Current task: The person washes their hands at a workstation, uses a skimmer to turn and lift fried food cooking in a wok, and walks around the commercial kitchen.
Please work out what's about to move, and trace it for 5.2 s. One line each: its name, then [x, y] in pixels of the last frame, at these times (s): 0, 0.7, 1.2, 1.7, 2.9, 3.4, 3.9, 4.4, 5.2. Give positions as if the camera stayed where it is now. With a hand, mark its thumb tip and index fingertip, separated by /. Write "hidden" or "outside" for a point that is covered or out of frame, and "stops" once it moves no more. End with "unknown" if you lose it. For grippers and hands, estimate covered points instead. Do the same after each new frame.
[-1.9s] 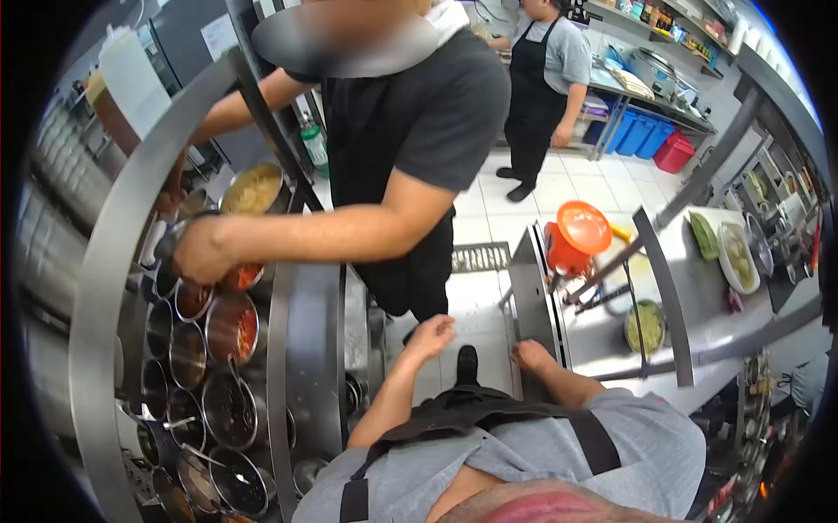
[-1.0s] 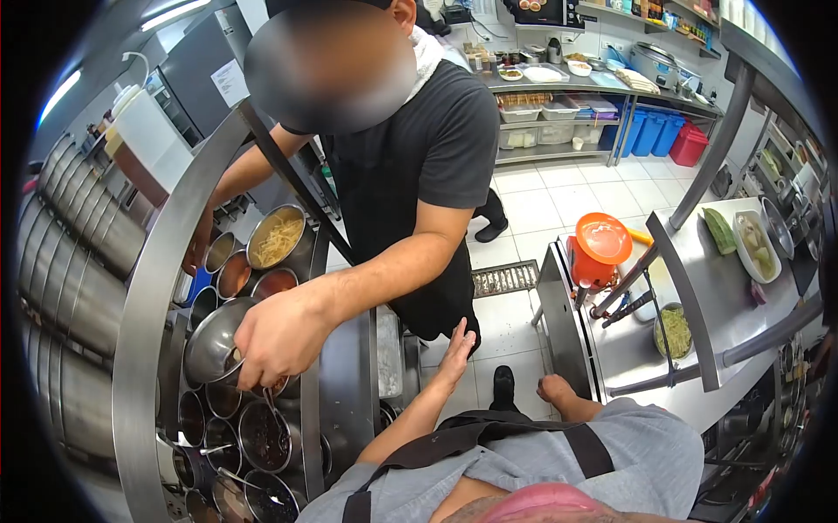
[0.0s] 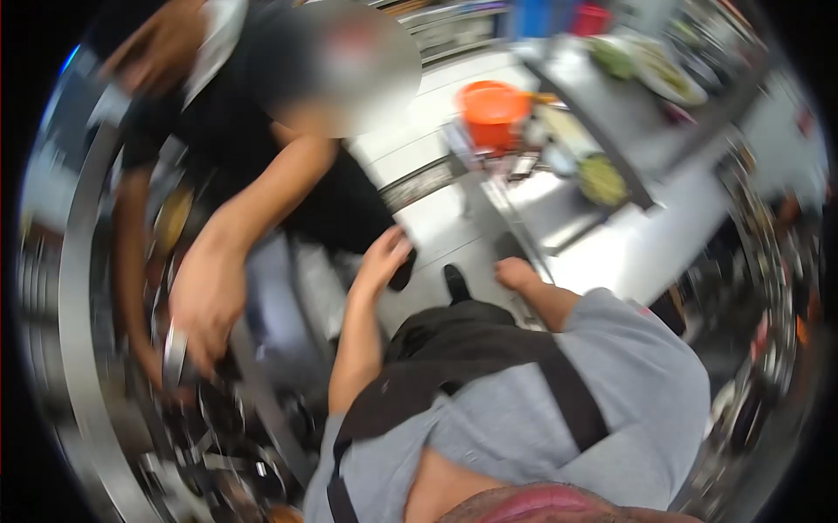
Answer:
small steel bowl: hidden hidden hidden hidden hidden hidden hidden [714, 112] [790, 347]
left hand: [409, 242]/[406, 228] [410, 292]/[405, 282] [537, 277]/[526, 264] [606, 276]/[595, 260] [726, 219]/[720, 207] [679, 98]/[672, 96] [648, 77]/[641, 73] [720, 116]/[714, 107] [799, 330]/[799, 328]
right hand: [498, 278]/[500, 273] [511, 301]/[513, 292] [604, 292]/[600, 284] [667, 307]/[665, 301] [710, 360]/[709, 361] [690, 378]/[687, 384] [730, 313]/[727, 316] [744, 332]/[743, 335] [745, 386]/[741, 390]

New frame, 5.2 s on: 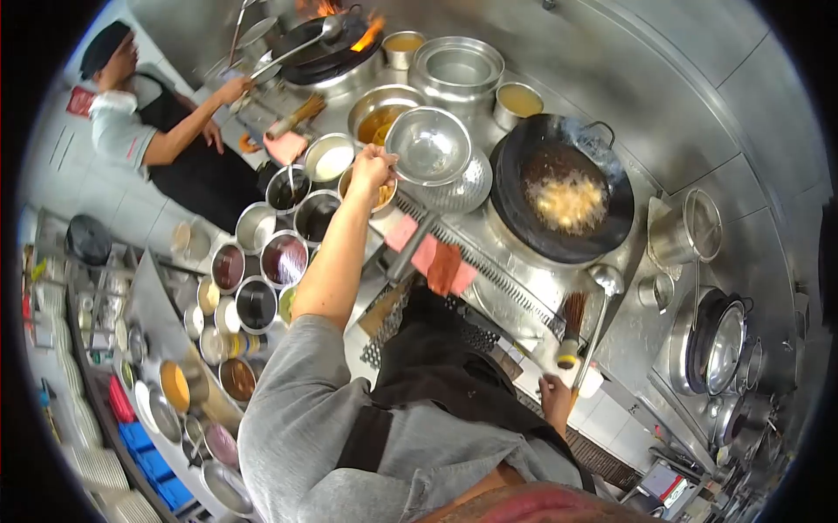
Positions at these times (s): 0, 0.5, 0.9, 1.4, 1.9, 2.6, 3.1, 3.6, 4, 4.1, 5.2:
small steel bowl: [428, 145] [437, 42] [463, 70] [461, 57] [465, 115] [449, 182] stops
left hand: [394, 156]/[388, 155] [428, 50]/[424, 49] [452, 66]/[449, 69] [443, 62]/[444, 61] [439, 124]/[443, 123] [423, 194]/[424, 192] [454, 186]/[452, 188] [448, 174]/[454, 181] [442, 172]/[450, 172] [441, 177]/[447, 173] [440, 165]/[444, 161]
right hand: [543, 380]/[547, 379] [540, 368]/[542, 372] [525, 371]/[526, 379] [552, 367]/[553, 371] [582, 362]/[584, 358] [532, 308]/[535, 299] [457, 210]/[456, 202] [446, 173]/[443, 178] [441, 176]/[437, 176] [437, 183]/[436, 182] [433, 180]/[440, 172]

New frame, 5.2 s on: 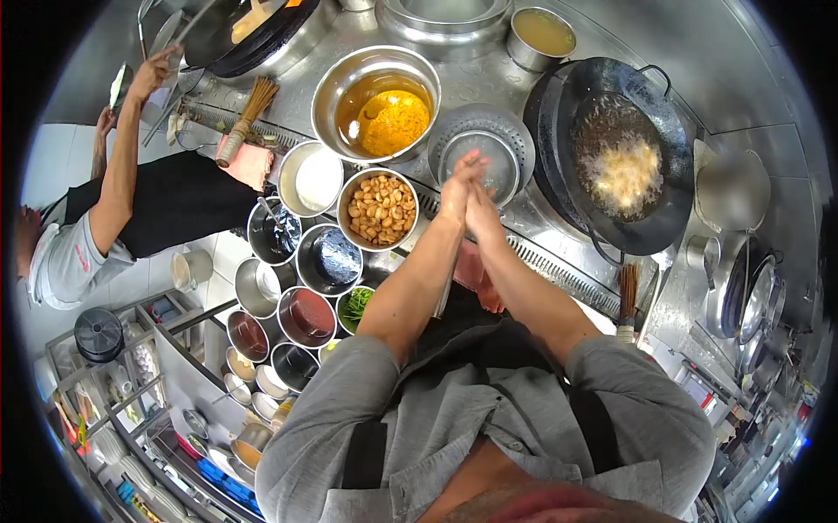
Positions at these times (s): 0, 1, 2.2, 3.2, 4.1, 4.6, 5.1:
left hand: [472, 166]/[473, 150] [467, 173]/[482, 172] [487, 170]/[490, 166] [468, 167]/[492, 161] [480, 168]/[492, 171] [481, 172]/[484, 175] [454, 196]/[452, 188]
right hand: [465, 185]/[469, 165] [466, 195]/[463, 174] [501, 155]/[485, 155] [480, 174]/[481, 157] [482, 170]/[481, 167] [496, 232]/[489, 217] [592, 308]/[593, 303]

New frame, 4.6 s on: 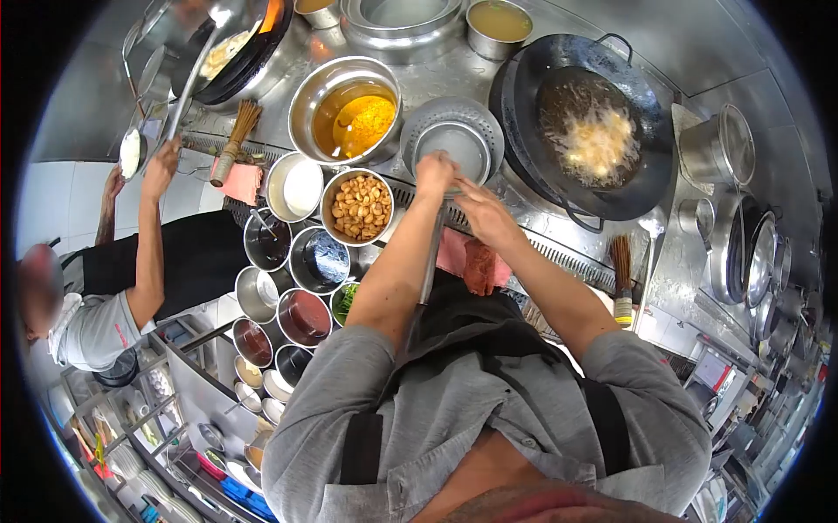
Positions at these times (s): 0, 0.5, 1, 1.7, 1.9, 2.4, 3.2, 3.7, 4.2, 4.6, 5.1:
small steel bowl: [452, 153] [445, 160] [458, 176] outside outside outside [469, 161] [525, 231] [600, 271] [632, 272] [655, 284]
left hand: [449, 160]/[454, 162] [428, 186]/[425, 179] [436, 203]/[432, 198] [374, 12]/[368, 14] outside [387, 3]/[389, 7] [426, 174]/[423, 169] [483, 231]/[478, 232] [561, 264]/[555, 263] [592, 249]/[593, 250] [538, 244]/[538, 236]
right hand: [466, 213]/[457, 199] [580, 280]/[581, 276] [603, 300]/[604, 292] [596, 284]/[601, 277] [597, 294]/[602, 288] [596, 301]/[600, 294] [548, 248]/[549, 238] [533, 219]/[530, 222] [604, 302]/[611, 284] [638, 303]/[649, 288] [648, 301]/[657, 285]

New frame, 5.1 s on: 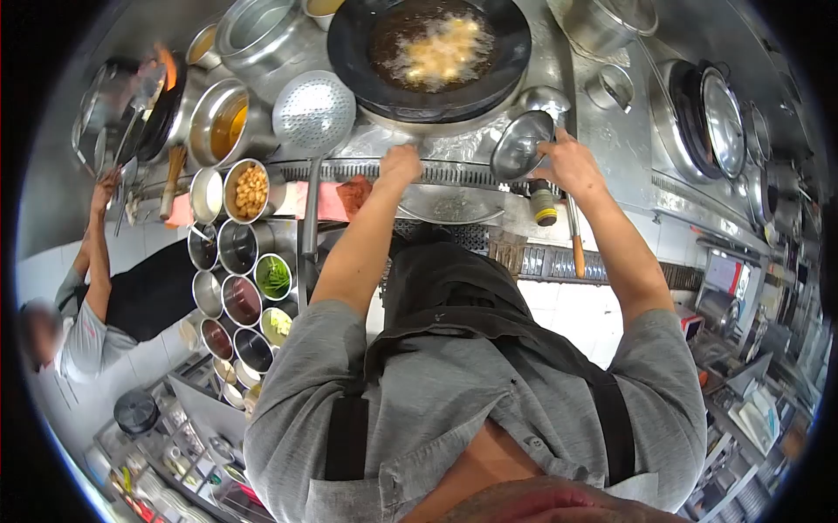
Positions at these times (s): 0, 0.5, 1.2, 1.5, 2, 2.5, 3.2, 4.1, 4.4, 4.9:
small steel bowl: [521, 145] [453, 200] [415, 470] [432, 510] [486, 522] hidden hidden hidden hidden hidden
bamboo wok brush with yellow band: [541, 200] [541, 200] [541, 200] [541, 200] [541, 200] [538, 188] [470, 183] [539, 186] stops
wire mesh skimmer: [626, 12] [626, 12] [626, 12] [626, 12] [626, 12] [626, 12] [626, 12] [626, 12] outside outside
left hand: [410, 165]/[413, 159] [339, 230]/[343, 225] [402, 433]/[397, 432] [444, 482]/[443, 482] [433, 469]/[435, 461] [362, 310]/[359, 305] [411, 342]/[414, 344] [383, 318]/[383, 318] [394, 292]/[395, 288] [396, 341]/[397, 340]
right hand: [539, 173]/[543, 152] [493, 196]/[508, 185] [433, 331]/[413, 328] [423, 327]/[411, 319] [464, 306]/[464, 300] [549, 206]/[559, 187] [509, 205]/[497, 174] [674, 115]/[684, 101] [638, 77]/[640, 77] [581, 95]/[578, 74]

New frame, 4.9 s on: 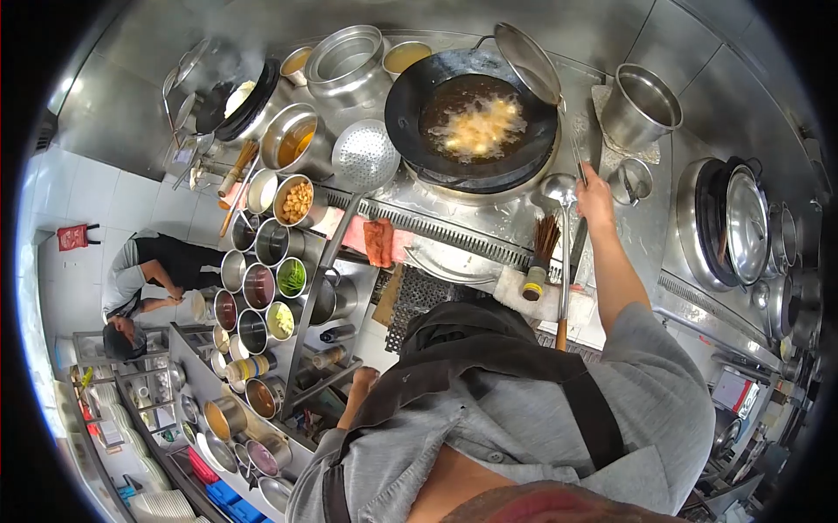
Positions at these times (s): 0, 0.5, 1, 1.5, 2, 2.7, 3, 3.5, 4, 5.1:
wire mesh skimmer: [528, 64] [456, 106] [432, 95] [511, 92] [504, 80] [585, 109] [590, 58] [476, 107] [434, 90] [460, 99]
left hand: [377, 372]/[379, 372] [375, 356]/[377, 354] [363, 385]/[363, 385] [366, 363]/[369, 360] [368, 376]/[370, 375] [372, 360]/[374, 359] [366, 360]/[368, 358] [366, 382]/[368, 381] [367, 385]/[369, 387] [406, 353]/[407, 350]
right hand: [580, 182]/[583, 162] [494, 206]/[491, 197] [498, 243]/[497, 213] [560, 228]/[565, 203] [509, 169]/[507, 170] [603, 192]/[607, 177] [595, 198]/[605, 175] [486, 208]/[486, 202] [482, 229]/[480, 205] [505, 188]/[501, 183]

